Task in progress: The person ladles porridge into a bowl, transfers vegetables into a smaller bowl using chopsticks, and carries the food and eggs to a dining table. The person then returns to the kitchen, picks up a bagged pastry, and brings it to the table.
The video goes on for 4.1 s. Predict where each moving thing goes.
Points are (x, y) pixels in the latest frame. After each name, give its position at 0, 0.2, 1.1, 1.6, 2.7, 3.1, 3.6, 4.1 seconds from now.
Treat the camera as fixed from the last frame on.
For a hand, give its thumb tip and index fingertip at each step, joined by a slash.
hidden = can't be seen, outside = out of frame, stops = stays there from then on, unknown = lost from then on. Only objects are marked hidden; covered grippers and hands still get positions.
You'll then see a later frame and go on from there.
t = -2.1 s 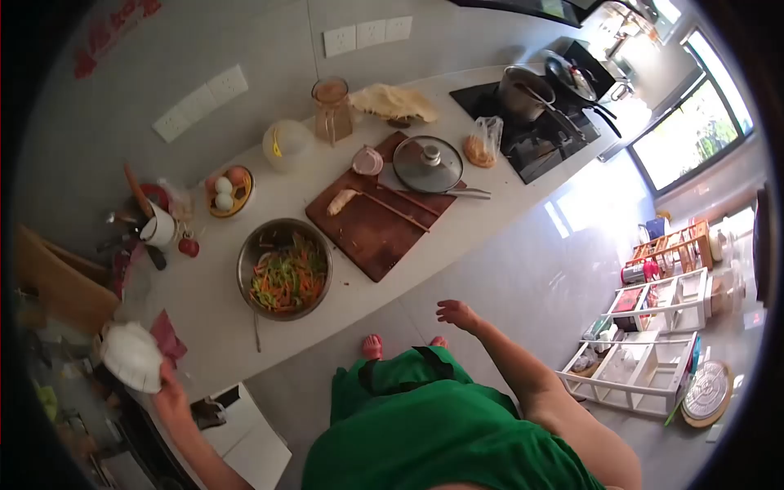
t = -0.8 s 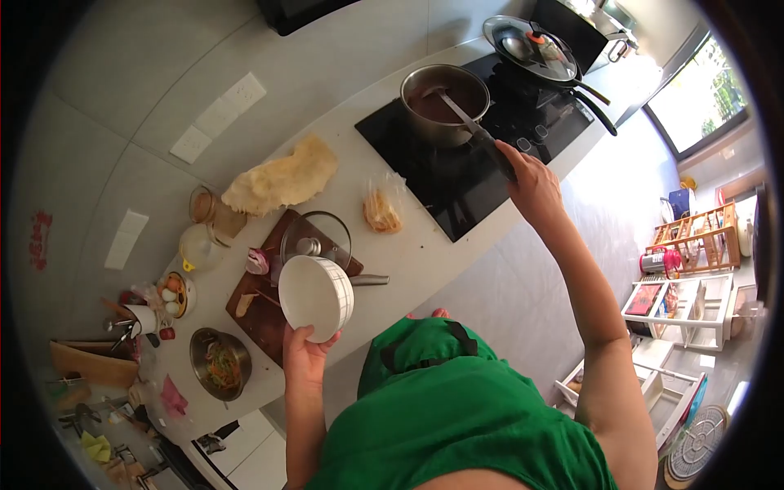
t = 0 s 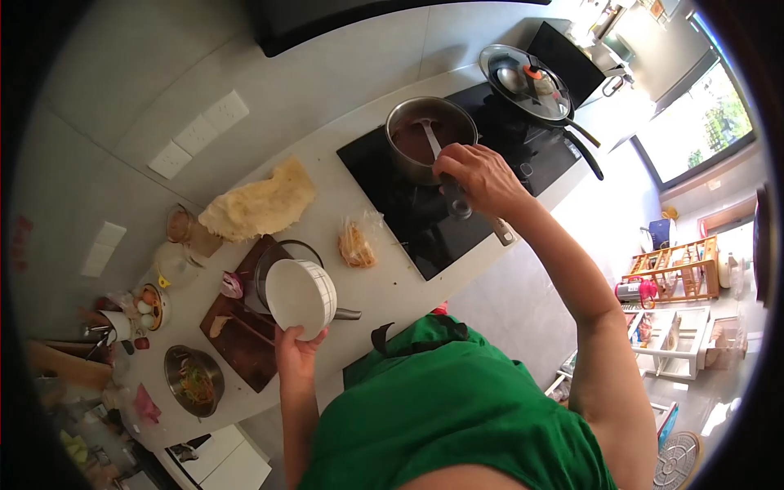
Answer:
large white bowl with grid pattern: (300, 298) (319, 291) (361, 247) (375, 193) (404, 141) (398, 139) (375, 153) (371, 169)
steel ladle with black handle: (440, 159) (474, 148) (485, 147) (489, 143) (520, 94) (497, 139) (506, 134) (491, 145)
left hand: (300, 327)/(291, 304) (318, 319)/(308, 297) (351, 278)/(344, 258) (360, 217)/(351, 206) (396, 140)/(379, 148) (386, 149)/(371, 149) (364, 170)/(348, 166) (360, 187)/(345, 182)
right hand: (462, 185)/(441, 165) (490, 169)/(483, 148) (517, 133)/(502, 136) (530, 130)/(513, 131) (580, 78)/(558, 78) (544, 177)/(536, 153) (543, 133)/(531, 129) (514, 143)/(513, 138)

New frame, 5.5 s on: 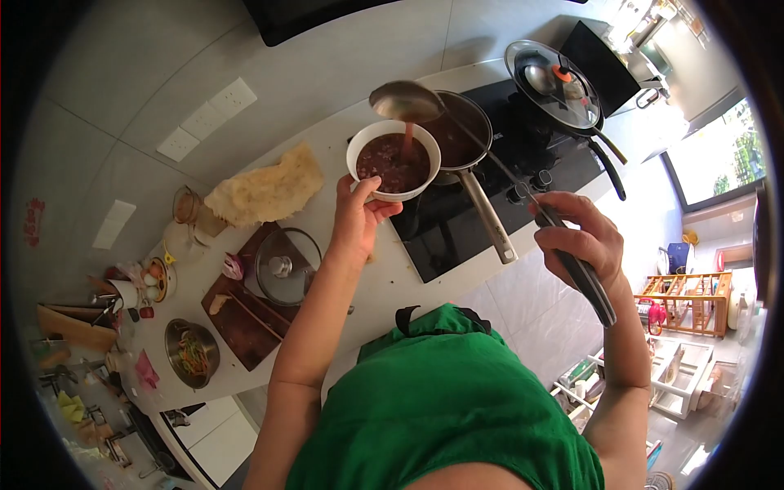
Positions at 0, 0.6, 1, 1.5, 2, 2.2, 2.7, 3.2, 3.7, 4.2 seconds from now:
large white bowl with grid pattern: (393, 160) (378, 173) (376, 174) (384, 172) (395, 165) (399, 162) (396, 165) (386, 172) (387, 173) (394, 168)
steel ladle with black handle: (505, 171) (511, 165) (507, 156) (520, 146) (534, 116) (528, 119) (504, 169) (502, 145) (517, 141) (531, 120)
left hand: (376, 177)/(369, 170) (363, 191)/(354, 183) (360, 195)/(352, 188) (368, 192)/(360, 183) (380, 182)/(366, 175) (385, 178)/(371, 172) (380, 185)/(370, 176) (370, 195)/(361, 183) (373, 194)/(364, 183) (378, 188)/(368, 177)
right hand: (546, 232)/(546, 234) (526, 194)/(523, 178) (533, 154)/(530, 146) (553, 139)/(547, 133) (593, 111)/(582, 105) (598, 116)/(584, 104) (544, 232)/(550, 230) (516, 166)/(518, 155) (553, 134)/(547, 130) (595, 119)/(584, 112)

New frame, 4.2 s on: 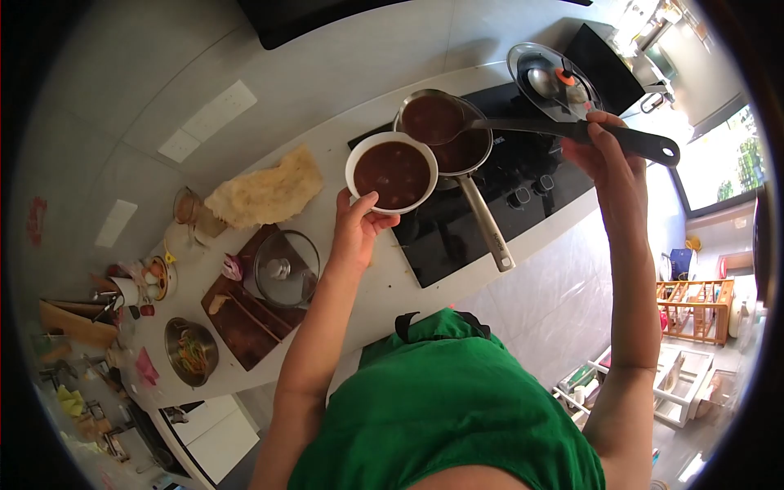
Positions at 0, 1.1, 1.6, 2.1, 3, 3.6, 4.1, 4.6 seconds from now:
large white bowl with grid pattern: (391, 173) (375, 198) (354, 264) (316, 301) (256, 380) (240, 381) (256, 382) (270, 382)
steel ladle with black handle: (529, 126) (499, 159) (478, 170) (480, 192) stops
glass saucepan lid with steel knob: (284, 269) (284, 269) (284, 269) (284, 269) (276, 275) (286, 261) (434, 132) (440, 131)
left hand: (374, 194)/(365, 182) (357, 224)/(350, 205) (345, 295)/(329, 272) (308, 334)/(295, 308) (262, 405)/(251, 386) (244, 405)/(234, 384) (261, 408)/(252, 389) (277, 408)/(264, 389)
right hand: (595, 125)/(585, 119) (528, 198)/(524, 190) (510, 209)/(496, 197) (521, 190)/(498, 178) (278, 286)/(263, 273) (281, 266)/(270, 249) (431, 125)/(428, 105) (430, 125)/(433, 99)

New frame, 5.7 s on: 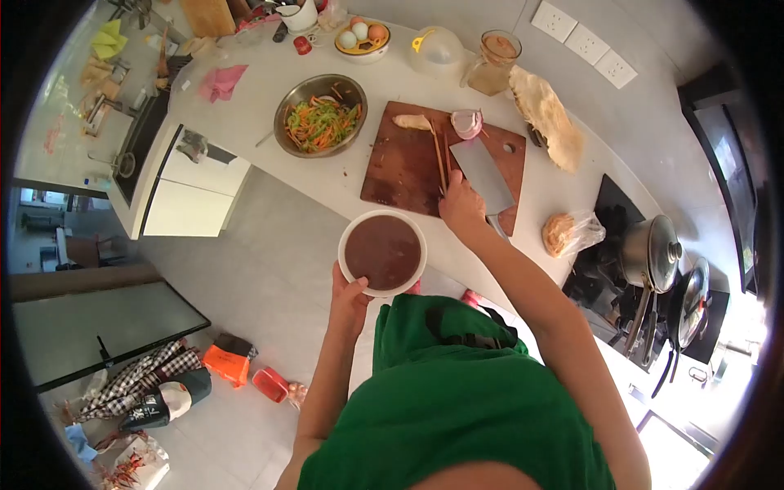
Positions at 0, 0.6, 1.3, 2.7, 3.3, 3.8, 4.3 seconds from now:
large white bowl with grid pattern: (382, 252) (406, 248) (459, 253) (467, 250) stops
pair of wooden chopsticks: (442, 162) (477, 172) (557, 326) (491, 399) (465, 398) (476, 396) (478, 395)
gray dish drawer: hidden hidden hidden hidden (432, 250) (411, 284) (436, 317)
left hand: (365, 279)/(352, 251) (386, 268)/(383, 242) (446, 271)/(441, 248) (410, 242)/(417, 246) (407, 230)/(418, 231) (389, 262)/(404, 263) (432, 348)/(427, 356)
right hand: (442, 201)/(457, 182) (488, 218)/(492, 214) (546, 366)/(543, 362) (471, 409)/(456, 418) (443, 408)/(431, 415) (457, 405)/(444, 414) (461, 398)/(453, 409)

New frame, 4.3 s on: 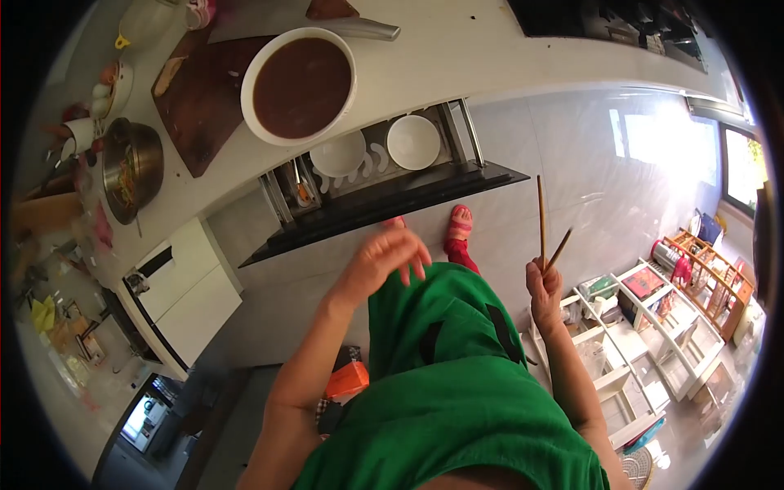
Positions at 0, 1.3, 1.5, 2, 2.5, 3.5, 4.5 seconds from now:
pair of wooden chopsticks: (549, 239) (441, 210) (427, 183) (325, 239) (155, 259) (137, 119) (78, 244)
gray dish drawer: (377, 196) (365, 205) (351, 178) (302, 164) (302, 164) hidden hidden
small white bowl: (413, 142) (347, 265) (303, 306) (242, 330) (142, 320) (144, 122) (49, 216)
left hand: (413, 240)/(421, 254) (325, 283)/(316, 255) (307, 329)/(294, 302) (231, 344)/(237, 325) (152, 333)/(153, 313) (159, 145)/(173, 140) (82, 224)/(87, 227)
right hand: (530, 262)/(533, 283) (412, 240)/(408, 250) (403, 210)/(401, 217) (343, 276)/(351, 278) (177, 297)/(177, 283) (146, 181)/(153, 170) (67, 269)/(74, 246)

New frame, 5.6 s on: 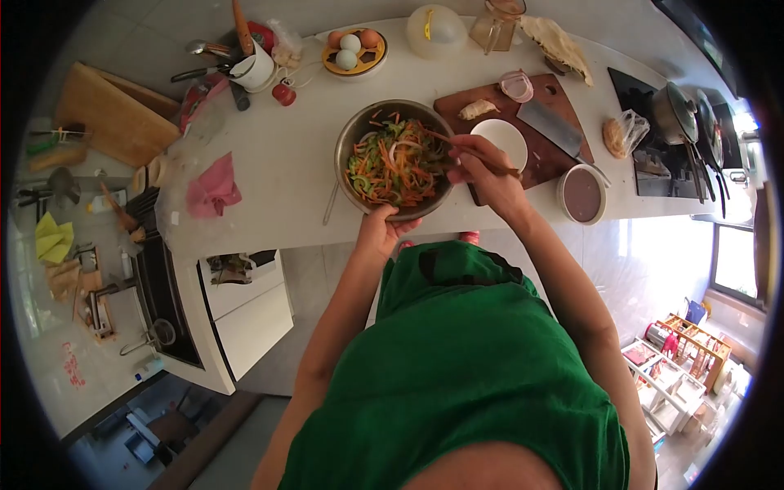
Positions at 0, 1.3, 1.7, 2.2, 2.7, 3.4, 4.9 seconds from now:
pair of wooden chopsticks: (468, 152) (442, 206) (478, 196) (492, 154) (432, 222) (479, 166) (499, 177)
steel bowl of shredded vegetables: (397, 160) (414, 171) (391, 170) (409, 170) (412, 180) (400, 173) (411, 184)
left hand: (394, 206)/(400, 196) (401, 221)/(409, 207) (393, 223)/(401, 209) (397, 230)/(399, 207) (400, 234)/(406, 214) (395, 231)/(397, 210) (400, 238)/(402, 219)
right hand: (464, 153)/(453, 144) (432, 208)/(421, 198) (465, 190)/(453, 180) (479, 148)/(464, 133) (431, 222)/(423, 215) (469, 161)/(459, 153) (528, 168)/(507, 164)

